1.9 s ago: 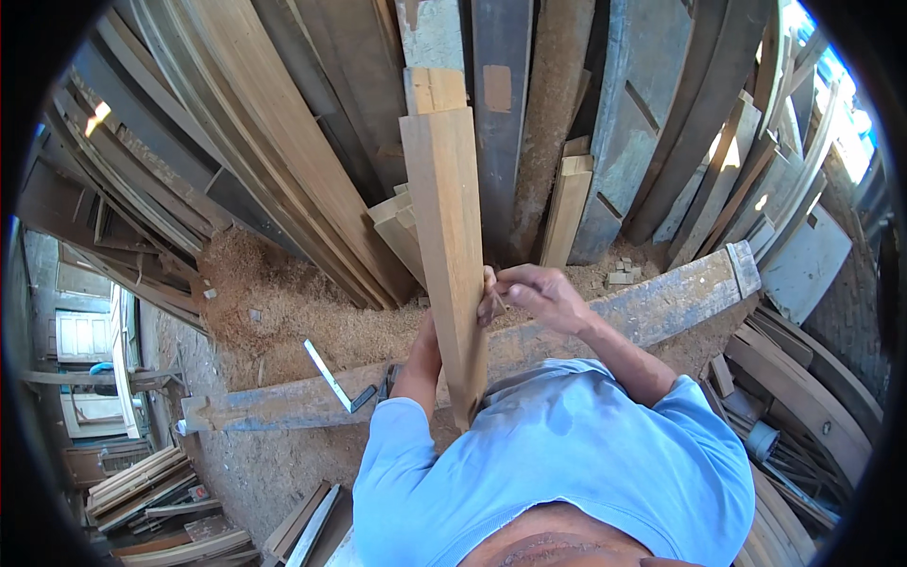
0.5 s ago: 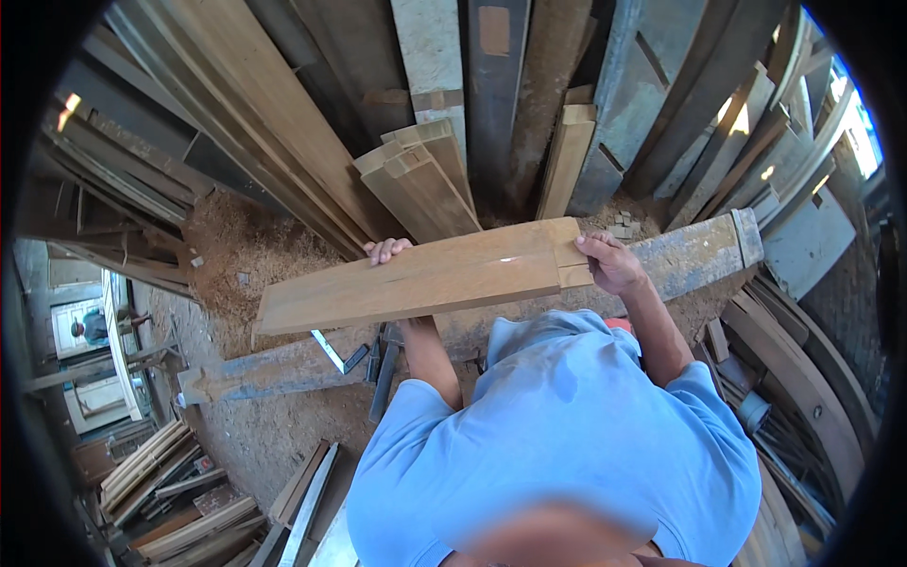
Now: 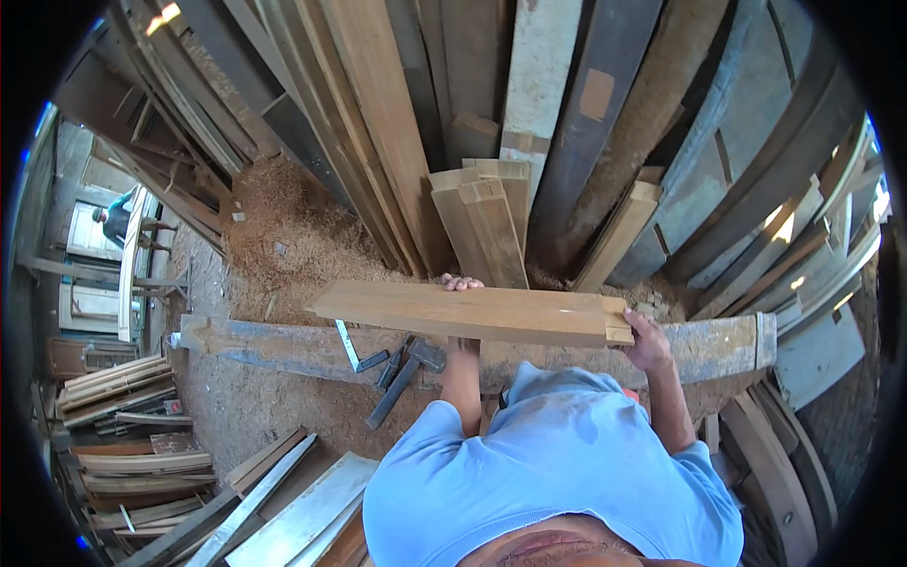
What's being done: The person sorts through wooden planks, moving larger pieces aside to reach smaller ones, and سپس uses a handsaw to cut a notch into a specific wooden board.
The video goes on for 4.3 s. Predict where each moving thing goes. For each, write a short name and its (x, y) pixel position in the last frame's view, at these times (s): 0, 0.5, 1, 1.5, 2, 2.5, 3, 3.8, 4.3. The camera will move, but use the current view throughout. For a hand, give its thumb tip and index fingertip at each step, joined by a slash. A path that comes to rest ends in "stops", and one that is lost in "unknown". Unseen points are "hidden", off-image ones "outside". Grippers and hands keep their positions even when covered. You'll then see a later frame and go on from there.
wide brown board with tenon ends: (475, 313) (467, 316) (429, 298) (432, 291) (476, 263) (485, 256) (560, 224) (584, 213) (586, 215)
left hand: (445, 278)/(446, 290) (445, 292)/(449, 285) (446, 287)/(461, 280) (465, 283)/(493, 279) (484, 278)/(522, 267) (503, 270)/(528, 261) (523, 247)/(557, 240) (537, 244)/(567, 240) (539, 243)/(570, 239)
right hand: (629, 310)/(611, 315) (625, 317)/(611, 322) (612, 341)/(607, 346) (618, 350)/(615, 354) (626, 358)/(622, 364) (615, 343)/(615, 344) (540, 299)/(558, 235) (579, 268)/(583, 240) (585, 265)/(592, 241)

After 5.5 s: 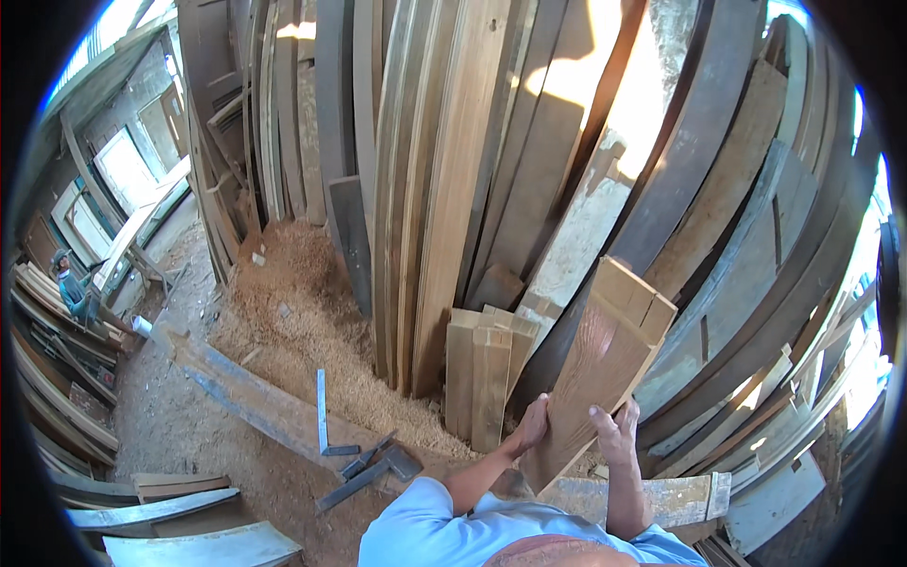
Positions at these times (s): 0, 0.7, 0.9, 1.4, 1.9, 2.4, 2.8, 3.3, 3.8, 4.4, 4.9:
wide brown board with tenon ends: (595, 374) (594, 376) (590, 376) (590, 382) (610, 377) (633, 387) (640, 384) (643, 395) (562, 412) (500, 461) (546, 446)
left hand: (543, 395)/(568, 399) (542, 395)/(564, 400) (541, 394)/(563, 400) (541, 395)/(563, 399) (548, 398)/(570, 402) (570, 441)/(573, 423) (569, 455)/(573, 427) (566, 462)/(572, 434) (515, 450)/(515, 429) (499, 442)/(502, 455) (534, 431)/(543, 442)
right hand: (591, 413)/(597, 389) (592, 415)/(595, 394) (593, 413)/(596, 391) (598, 418)/(602, 392) (605, 419)/(608, 395) (629, 423)/(636, 397) (634, 421)/(638, 398) (641, 421)/(643, 400) (603, 396)/(592, 390) (527, 445)/(519, 450) (566, 449)/(567, 431)

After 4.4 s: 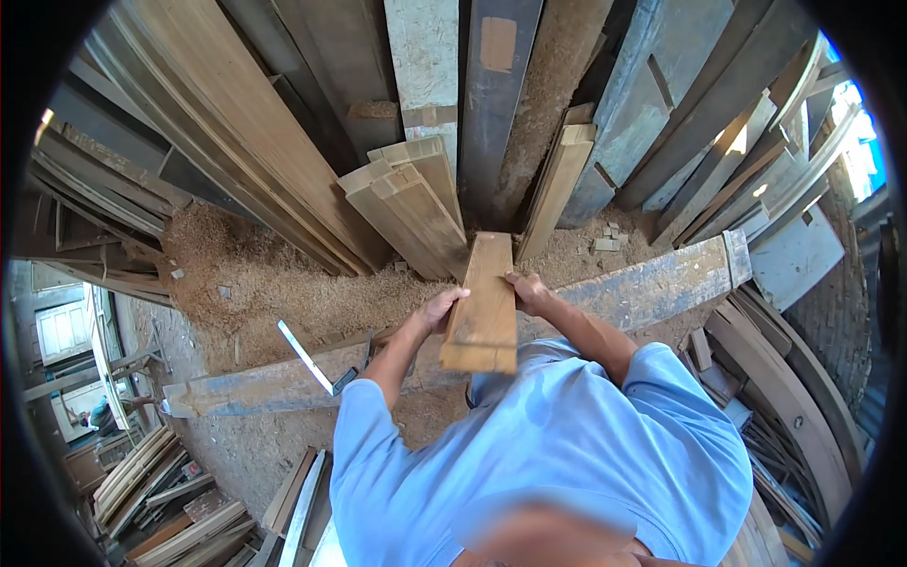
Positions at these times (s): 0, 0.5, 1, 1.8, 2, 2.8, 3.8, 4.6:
wide brown board with tenon ends: (485, 305) (523, 267) (527, 204) (519, 182) stops
narrow pale board with tenon ends: (425, 223) (425, 223) (425, 223) (450, 226) (507, 241) (561, 274) (646, 271) (662, 268)
left hand: (468, 292)/(482, 300) (503, 254)/(520, 259) (495, 216)/(507, 221) (429, 206)/(423, 190) (491, 245)/(489, 232) (509, 284)/(500, 263) (535, 328)/(540, 308) (526, 349)/(524, 329)
right hand: (504, 272)/(499, 279) (544, 267)/(537, 242) (550, 190)/(554, 175) (540, 258)/(542, 244) (522, 244)/(521, 211) (597, 287)/(619, 290) (636, 369)/(622, 366) (646, 323)/(677, 315)

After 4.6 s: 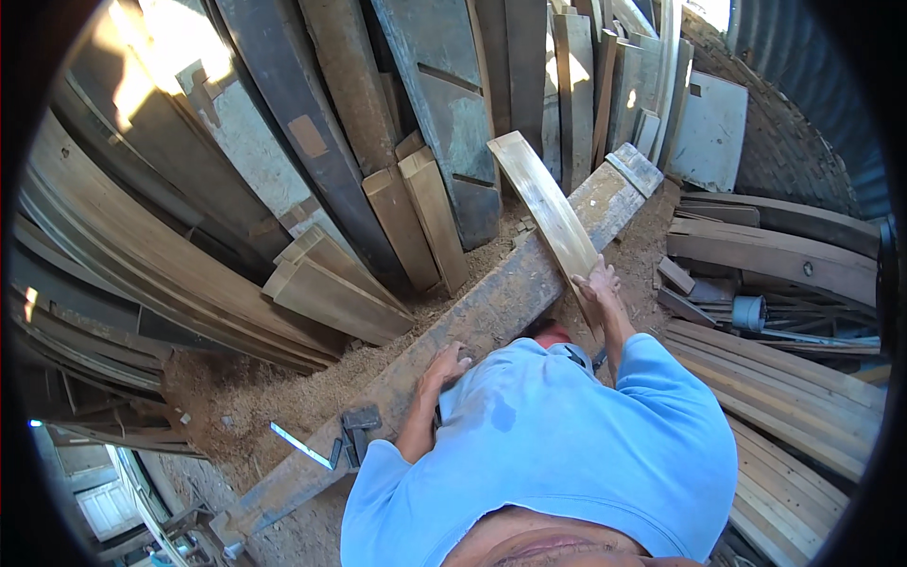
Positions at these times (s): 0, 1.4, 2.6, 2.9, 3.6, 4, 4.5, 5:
narrow pale board with tenon ends: (553, 224) (562, 233) (562, 233) (562, 233) (562, 233) (561, 244) (572, 242) (559, 238)
left hand: (470, 361)/(462, 346) (377, 421)/(343, 416) (432, 390)/(423, 376) (431, 391)/(425, 371) (515, 319)/(527, 281) (547, 295)/(554, 249) (541, 296)/(553, 250) (551, 301)/(558, 255)
right hand: (575, 281)/(604, 257) (495, 314)/(503, 308) (509, 321)/(514, 318) (535, 359)/(538, 360) (558, 407)/(556, 409) (596, 382)/(599, 380) (580, 352)/(589, 329) (599, 346)/(597, 346)

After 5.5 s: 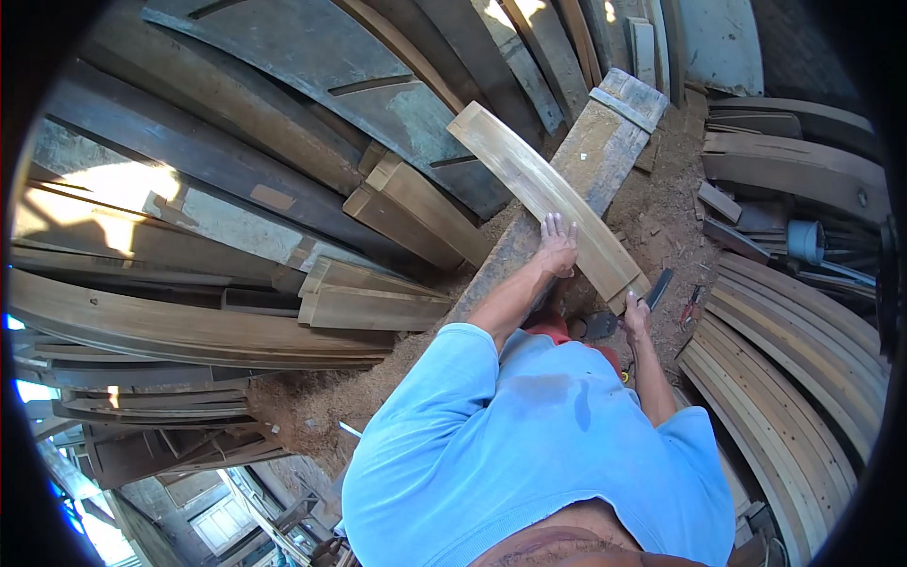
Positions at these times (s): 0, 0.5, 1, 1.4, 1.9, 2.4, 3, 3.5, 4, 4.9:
narrow pale board with tenon ends: (553, 203) (563, 200) (570, 188) (568, 182) (553, 223) (558, 232) (559, 210) stops
wide tan board with tenon ends: (374, 309) (374, 309) (374, 309) (374, 309) (374, 309) (374, 309) (374, 309) (374, 309) (374, 309) (386, 327)
left hand: (569, 275)/(571, 220) (582, 244)/(594, 219) (591, 216)/(606, 212) (595, 217)/(608, 212) (590, 264)/(610, 240) (569, 322)/(580, 283) (510, 339)/(508, 316) (460, 372)/(436, 342) (400, 328)/(370, 315) (383, 341)/(380, 324)
right hand: (630, 291)/(624, 301) (642, 275)/(633, 280) (656, 290)/(649, 293) (648, 279)/(659, 272) (629, 314)/(629, 314) (640, 304)/(653, 295) (507, 319)/(510, 296) (524, 320)/(537, 281) (533, 316)/(543, 287) (551, 310)/(556, 283)

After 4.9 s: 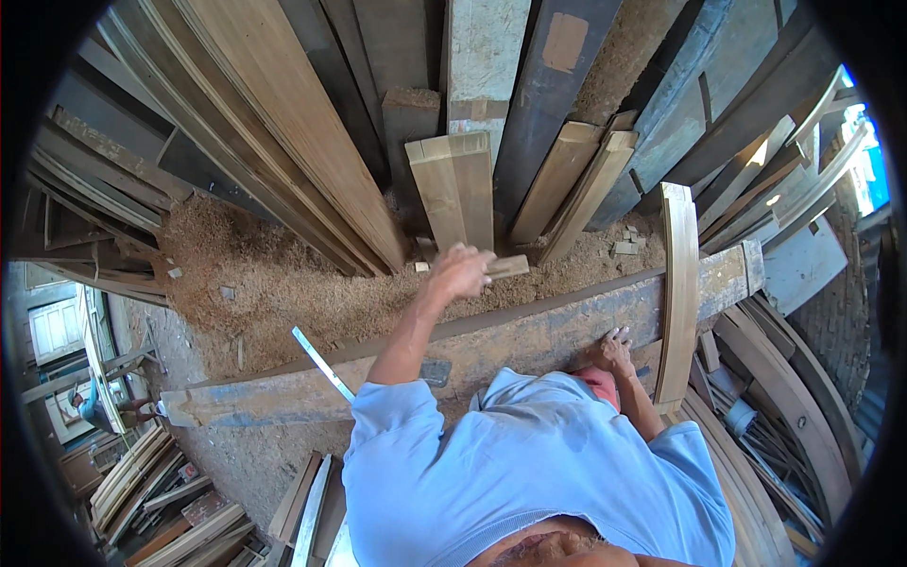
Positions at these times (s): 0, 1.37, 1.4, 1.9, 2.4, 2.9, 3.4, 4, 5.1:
wide tan board with tenon ends: (482, 266) (503, 315) (505, 314) (514, 324) (534, 320) (540, 320) (540, 322) (509, 311) (451, 216)
wide two-tone board with tenon ends: (456, 191) (459, 200) (462, 200) (478, 288) (483, 306) (487, 306) (489, 305) (459, 265) (450, 142)
left hand: (484, 284)/(488, 262) (444, 169)/(430, 140) (444, 170)/(431, 143) (451, 316)/(466, 293) (460, 347)/(471, 321) (458, 331)/(448, 311) (457, 333)/(456, 309) (412, 259)/(433, 262) (407, 227)/(398, 226)
right hand: (597, 348)/(612, 329) (543, 318)/(544, 297) (543, 317)/(545, 295) (548, 308)/(549, 285) (552, 308)/(547, 294) (553, 310)/(545, 299) (552, 311)/(545, 302) (552, 311)/(547, 303) (580, 298)/(578, 306)

